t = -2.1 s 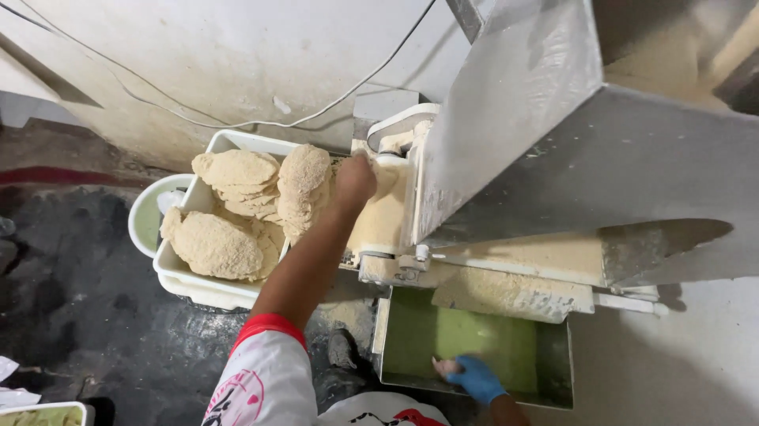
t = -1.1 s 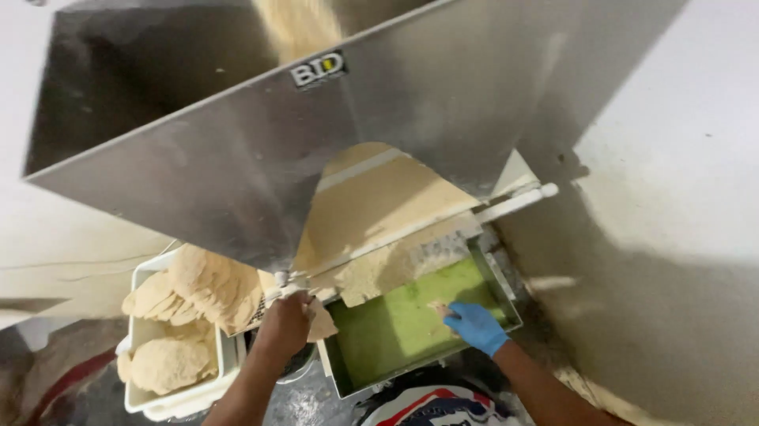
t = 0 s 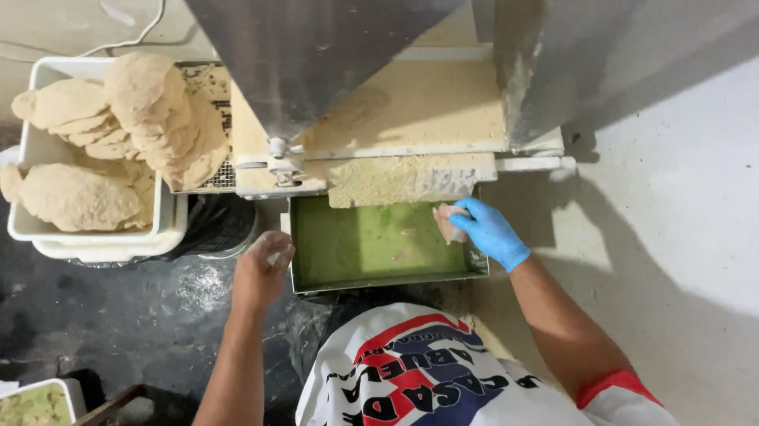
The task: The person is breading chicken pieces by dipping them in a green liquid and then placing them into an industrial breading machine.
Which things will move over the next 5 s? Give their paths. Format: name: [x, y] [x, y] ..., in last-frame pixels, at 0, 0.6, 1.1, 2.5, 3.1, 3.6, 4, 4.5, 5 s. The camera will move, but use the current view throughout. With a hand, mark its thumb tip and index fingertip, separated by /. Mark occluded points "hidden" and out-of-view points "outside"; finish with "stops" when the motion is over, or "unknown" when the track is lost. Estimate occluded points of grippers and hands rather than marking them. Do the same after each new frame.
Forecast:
breaded chicken cutlet: hidden hidden hidden [223, 88] [141, 81] [132, 78] [132, 78] [132, 78] hidden
raw chicken fillet: [449, 221] [361, 101] [360, 94] [360, 94] hidden hidden hidden hidden [187, 70]
left hand: [290, 251]/[289, 238] [276, 243]/[275, 232] [251, 138]/[239, 125] [209, 73]/[213, 60] [122, 76]/[139, 74] [256, 105]/[243, 92] [260, 107]/[248, 117] [201, 75]/[202, 49] [176, 17]/[193, 7]
right hand: [452, 217]/[452, 212] [434, 88]/[434, 81] [428, 225]/[429, 217] [375, 265]/[376, 258] [395, 244]/[400, 251] [384, 245]/[388, 260] [379, 244]/[384, 258] [409, 245]/[415, 248] [425, 237]/[431, 245]

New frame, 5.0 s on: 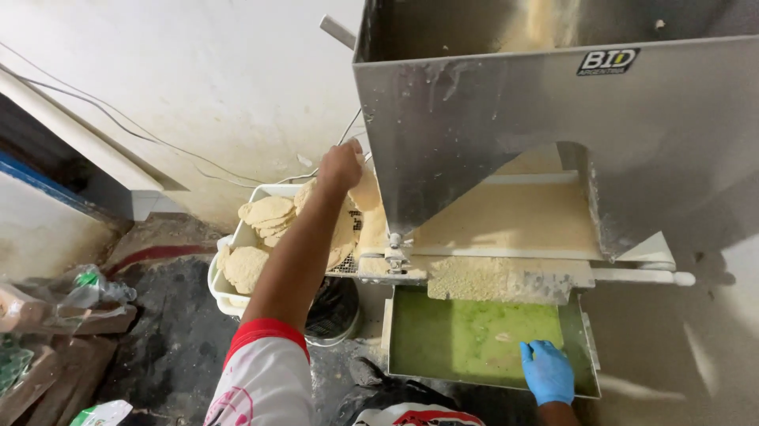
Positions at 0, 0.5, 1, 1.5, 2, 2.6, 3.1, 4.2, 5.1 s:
raw chicken fillet: [365, 189] [372, 224] [455, 296] [494, 217] hidden hidden hidden [388, 201] [358, 157]
left hand: [350, 164]/[359, 159] [332, 192]/[343, 194] [420, 264]/[422, 255] [444, 234]/[453, 225] [401, 328]/[404, 319] [334, 206]/[338, 198] [327, 211]/[332, 196] [329, 213]/[334, 198] [337, 210]/[328, 180]
right hand: [524, 344]/[530, 355] [522, 343]/[528, 353] [515, 345]/[523, 352] [515, 347]/[522, 353] [524, 348]/[530, 343] [506, 380]/[521, 366] [416, 311]/[436, 305] [386, 231]/[387, 220] [365, 136]/[378, 133]

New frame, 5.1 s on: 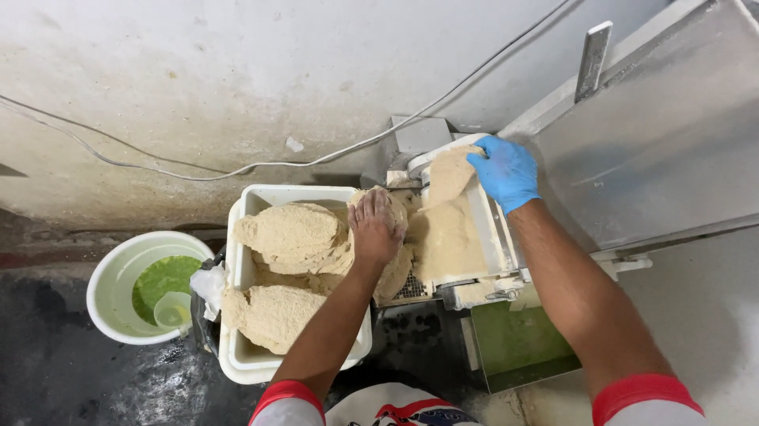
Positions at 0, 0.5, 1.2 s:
raw chicken fillet: [449, 175] [382, 207] [384, 208]
left hand: [399, 231]/[381, 193] [397, 240]/[354, 198] [398, 215]/[370, 181]
right hand: [469, 153]/[474, 148] [400, 231]/[399, 224] [397, 267]/[392, 270]

